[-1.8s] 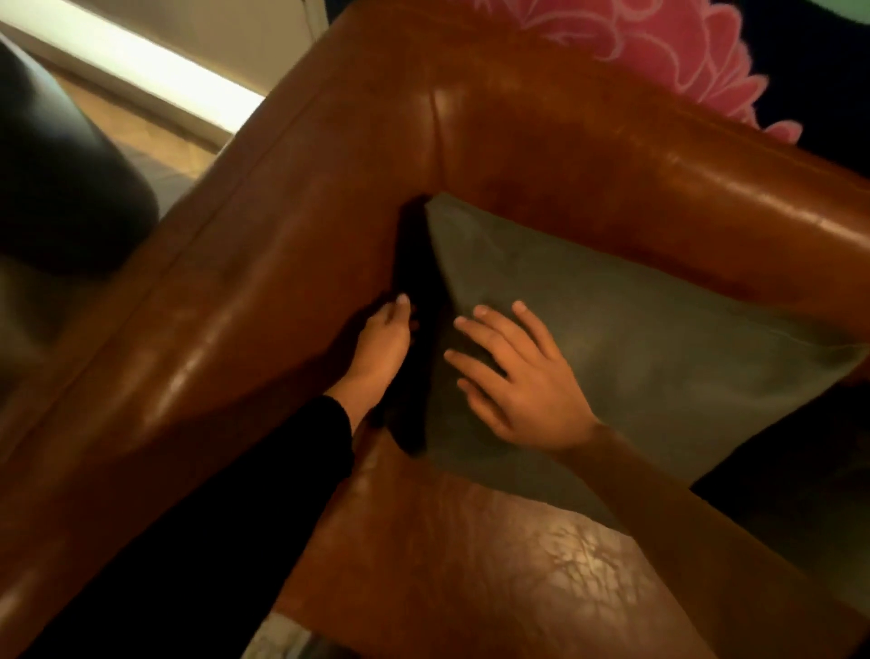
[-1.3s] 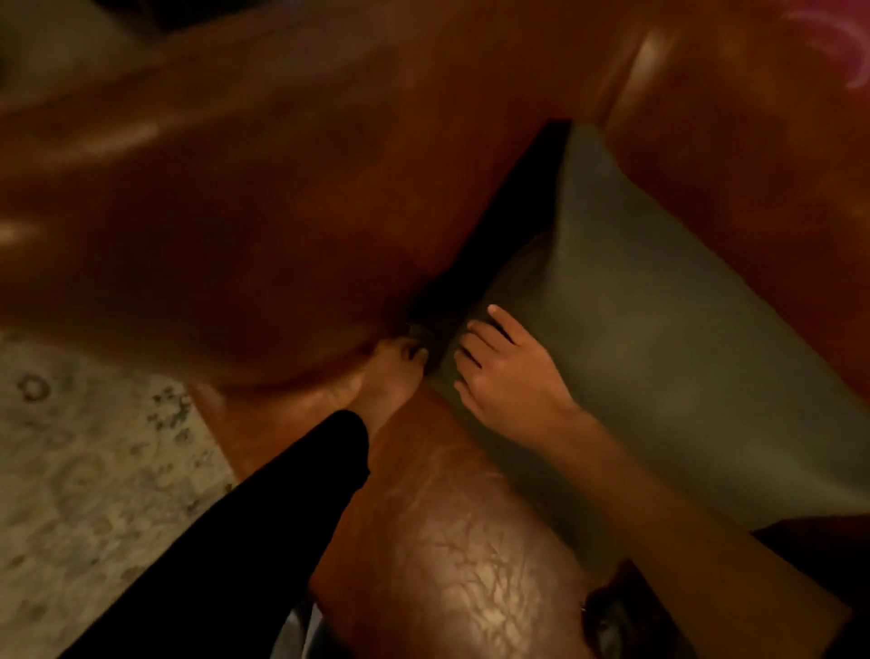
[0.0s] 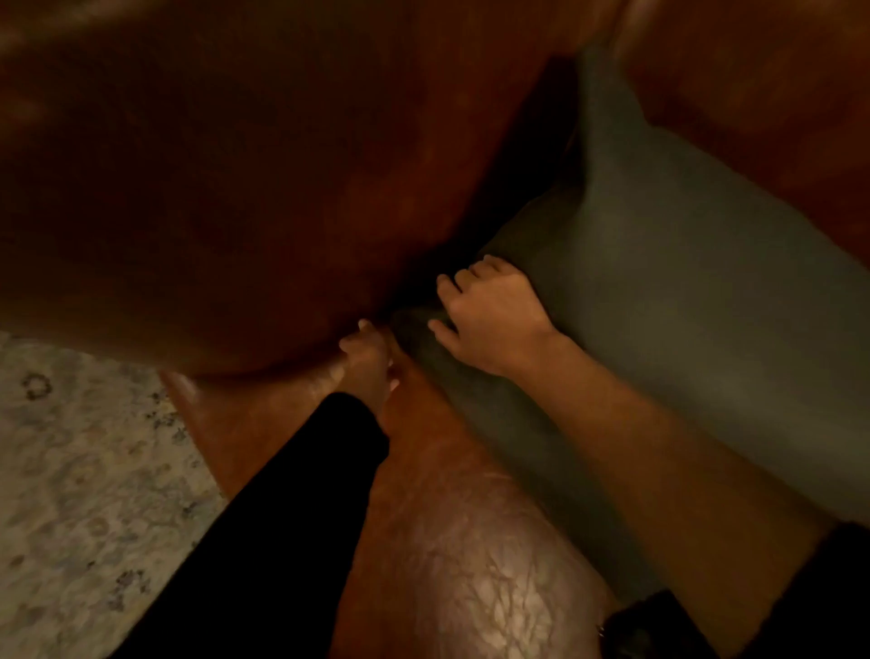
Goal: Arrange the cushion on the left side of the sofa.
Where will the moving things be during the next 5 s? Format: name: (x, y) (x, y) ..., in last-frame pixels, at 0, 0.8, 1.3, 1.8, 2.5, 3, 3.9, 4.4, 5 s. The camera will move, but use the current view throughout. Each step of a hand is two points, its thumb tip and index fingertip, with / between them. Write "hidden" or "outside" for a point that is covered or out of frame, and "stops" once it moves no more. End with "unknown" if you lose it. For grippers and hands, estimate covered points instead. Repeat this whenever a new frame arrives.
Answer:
grey-green square cushion: (666, 340) (691, 366) (704, 351) (643, 327) (624, 303) (688, 328) (655, 338) (650, 344) (634, 356)
left hand: (376, 313)/(374, 330) (581, 265)/(571, 214) (790, 573)/(771, 544) (691, 612)/(741, 579) (739, 587)/(728, 541) (751, 625)/outside (574, 334)/(660, 245) (482, 436)/(571, 431) (443, 445)/(493, 496)
right hand: (426, 312)/(438, 267) (642, 361)/(653, 314) (692, 612)/(716, 584) (650, 609)/(672, 580) (637, 578)/(653, 557) (795, 585)/(820, 566) (689, 344)/(781, 311) (538, 402)/(588, 358) (527, 513)/(529, 471)

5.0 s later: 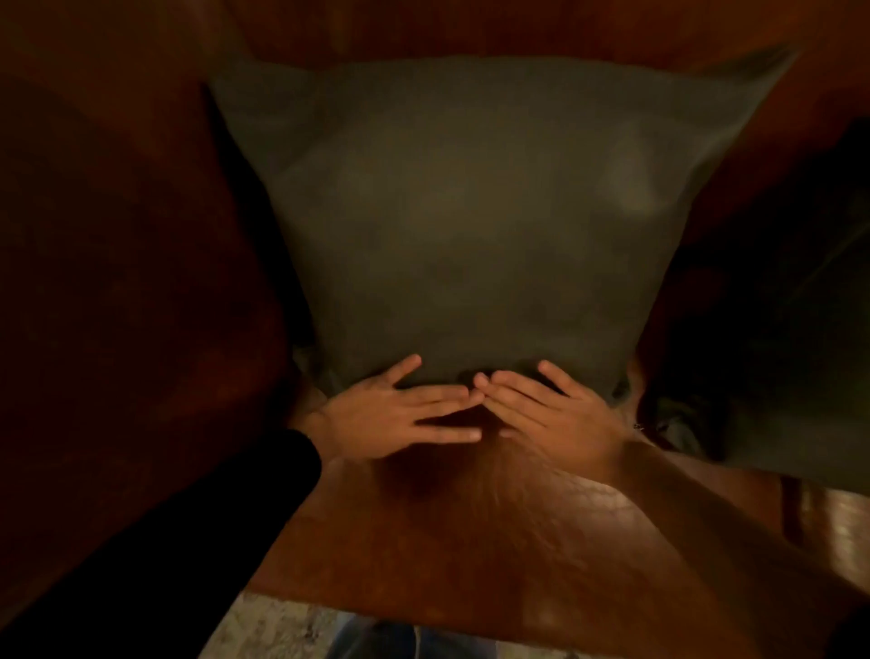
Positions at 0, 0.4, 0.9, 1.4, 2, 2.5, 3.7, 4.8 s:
grey-green square cushion: (476, 224) (465, 188) (464, 220) (471, 239) (485, 240) (452, 216) (461, 203) (426, 201)
left hand: (412, 413)/(475, 414) (367, 364)/(444, 391) (426, 302)/(341, 201) (363, 102)/(237, 121) (290, 64)/(269, 101) (264, 58)/(250, 75) (455, 226)/(397, 111) (455, 276)/(455, 159)
right hand: (508, 403)/(477, 375) (578, 383)/(522, 362) (561, 312)/(587, 236) (573, 128)/(739, 104) (664, 65)/(710, 128) (642, 56)/(684, 109) (625, 119)/(775, 68) (545, 219)/(582, 129)

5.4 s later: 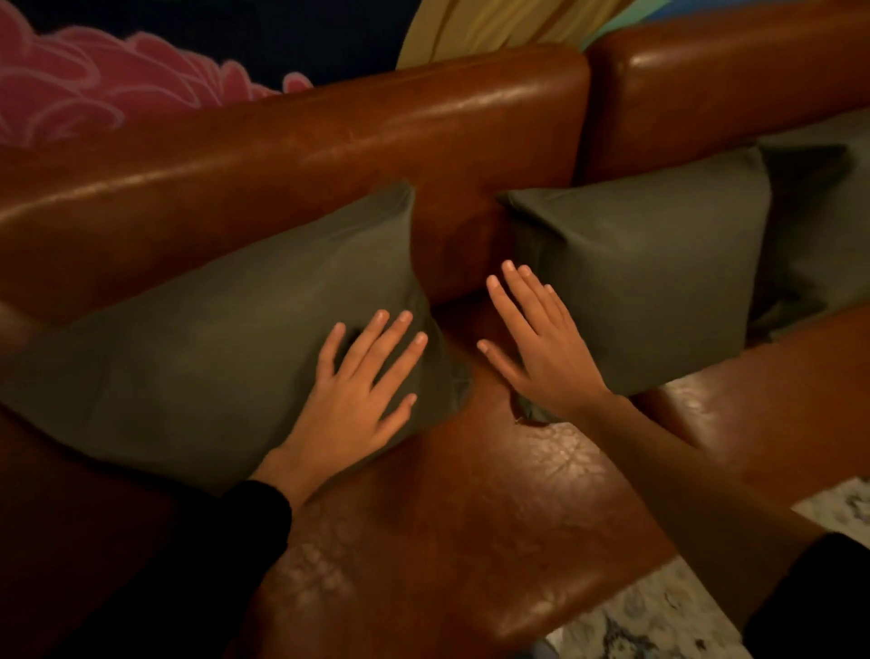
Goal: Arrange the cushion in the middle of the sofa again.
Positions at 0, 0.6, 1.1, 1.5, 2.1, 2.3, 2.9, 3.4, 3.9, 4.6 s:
grey-green square cushion: (252, 347) (299, 360) stops
grey-green square cushion: (639, 279) (639, 279) (639, 279) (639, 279) (642, 274) (635, 275) (646, 238) (645, 242) (652, 244) (620, 249)
left hand: (410, 386)/(416, 328) (667, 310)/(635, 299) (666, 281)/(645, 259) (657, 241)/(619, 232) (611, 224)/(524, 245) (599, 215)/(534, 247) (583, 223)/(532, 234) (579, 224)/(535, 244) (593, 223)/(524, 240) (653, 298)/(673, 257)
right hand: (483, 336)/(493, 277) (720, 307)/(701, 298) (787, 253)/(767, 244) (761, 205)/(743, 201) (736, 178)/(747, 147) (729, 178)/(757, 156) (767, 150)/(795, 123) (755, 157)/(797, 133) (749, 162)/(793, 135) (684, 293)/(684, 233)

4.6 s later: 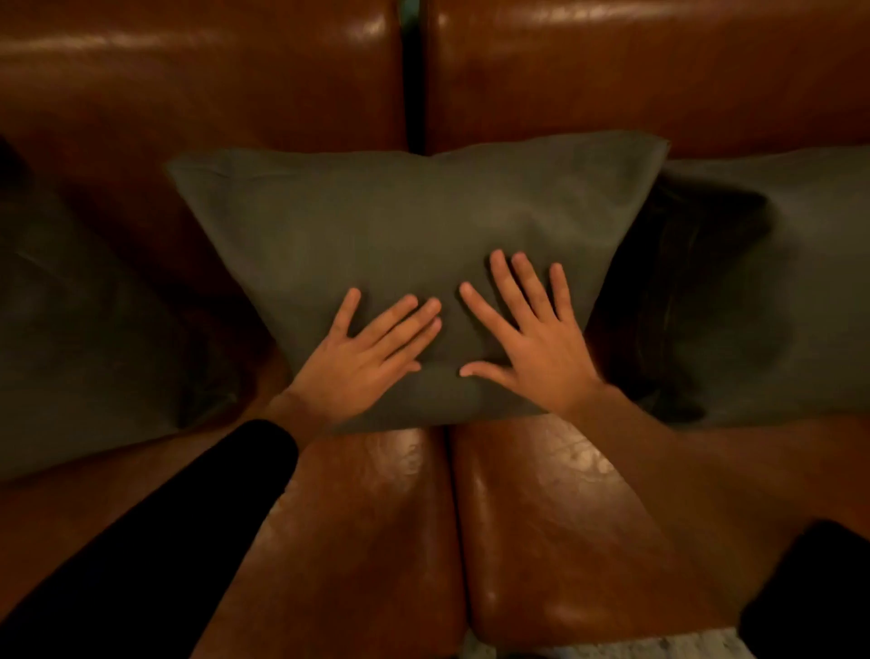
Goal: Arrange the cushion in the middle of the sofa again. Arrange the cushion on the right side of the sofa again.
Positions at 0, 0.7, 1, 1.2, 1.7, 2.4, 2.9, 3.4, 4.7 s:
left hand: (420, 355)/(435, 308) (353, 353)/(351, 276) (358, 290)/(330, 194) (335, 217)/(245, 155) (260, 203)/(243, 201) (209, 181)/(227, 189) (186, 172)/(202, 200) (187, 174)/(189, 198) (866, 364)/(823, 346)
right hand: (461, 358)/(467, 278) (448, 375)/(440, 315) (488, 317)/(529, 227) (523, 242)/(611, 186) (628, 180)/(617, 192) (661, 179)/(634, 180) (660, 176)/(632, 183) (656, 180)/(635, 187) outside

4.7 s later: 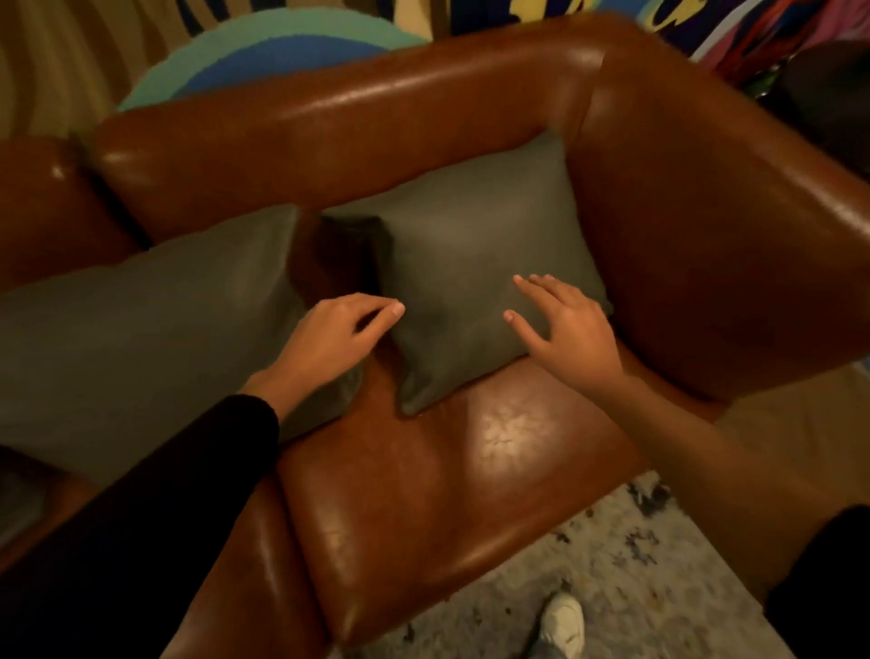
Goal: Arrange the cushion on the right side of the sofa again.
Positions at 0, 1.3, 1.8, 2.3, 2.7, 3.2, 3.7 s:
grey-green square cushion: (476, 265) (476, 265) (479, 266) (493, 255) (508, 185) (504, 211) (493, 204)
left hand: (398, 309)/(399, 305) (435, 179)/(395, 180) (380, 185)/(328, 231) (385, 188)/(370, 220) (394, 119)/(384, 140) (399, 155)/(380, 184) (534, 244)/(531, 184)
right hand: (510, 312)/(518, 277) (555, 132)/(559, 115) (525, 131)/(556, 129) (583, 113)/(571, 148) (644, 72)/(625, 88) (629, 102)/(617, 115) (601, 108)/(627, 83)

